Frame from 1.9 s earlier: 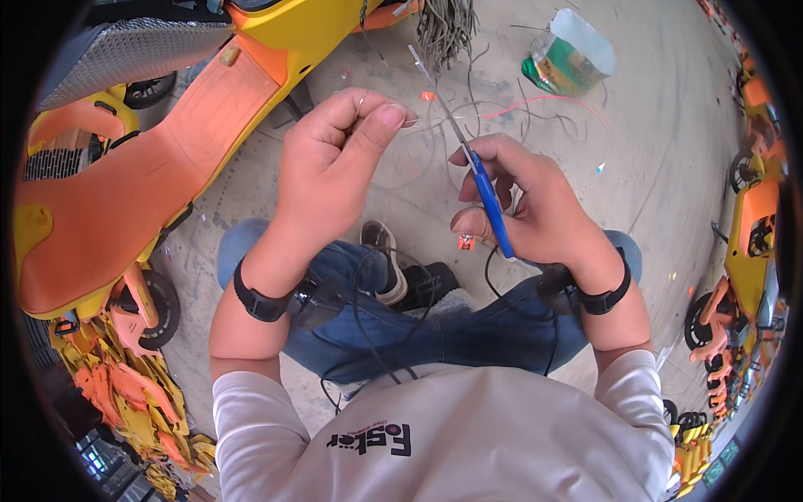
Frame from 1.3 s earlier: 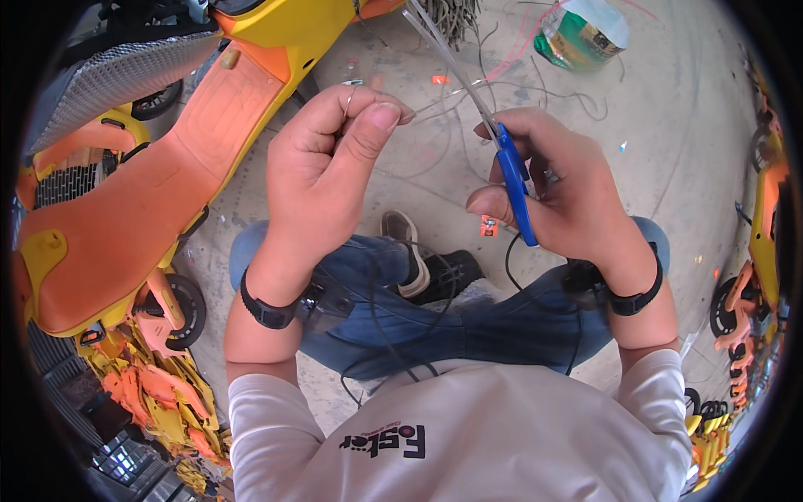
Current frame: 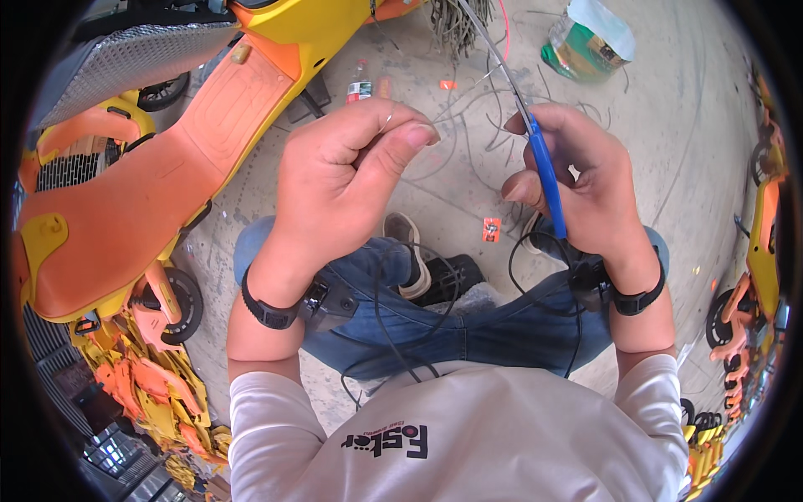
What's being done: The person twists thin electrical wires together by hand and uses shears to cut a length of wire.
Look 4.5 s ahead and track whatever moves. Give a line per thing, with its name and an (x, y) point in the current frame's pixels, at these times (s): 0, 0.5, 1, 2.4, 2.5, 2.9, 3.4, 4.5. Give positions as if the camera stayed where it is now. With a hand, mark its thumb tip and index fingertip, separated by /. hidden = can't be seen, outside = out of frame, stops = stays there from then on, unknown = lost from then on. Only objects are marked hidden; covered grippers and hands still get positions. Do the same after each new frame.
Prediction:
blue-handled scissors: (528, 120) (533, 121) (698, 68) (660, 75) (681, 92) (698, 153) (693, 212) (668, 160)
thin wire with red insulation: (464, 94) (464, 94) (441, 115) outside hidden outside outside hidden
left hand: (418, 135)/(416, 134) (416, 135)/(417, 136) (399, 125)/(400, 129) outside/(525, 14) outside unknown
right hand: (496, 192)/(514, 126) (504, 191)/(518, 130) (701, 69)/(665, 57) (645, 82)/(655, 82) (670, 95)/(673, 96) (687, 156)/(691, 155) (681, 217)/(689, 208) (680, 154)/(683, 138)

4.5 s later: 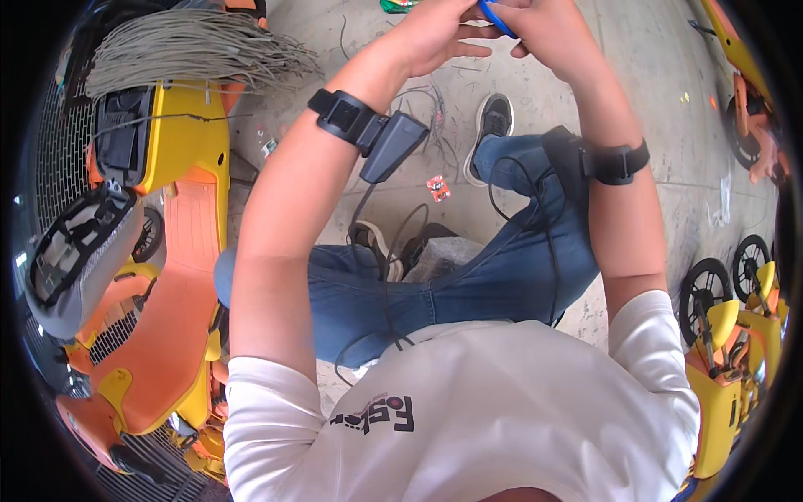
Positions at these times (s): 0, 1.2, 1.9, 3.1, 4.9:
blue-handled scissors: (494, 15) (392, 44) (434, 96) (434, 105) hidden
left hand: outside/(503, 4) (412, 47)/(414, 60) (446, 96)/(445, 104) (443, 100)/(444, 107) (410, 27)/(410, 46)
right hand: outside (622, 6)/(623, 11) outside outside unknown

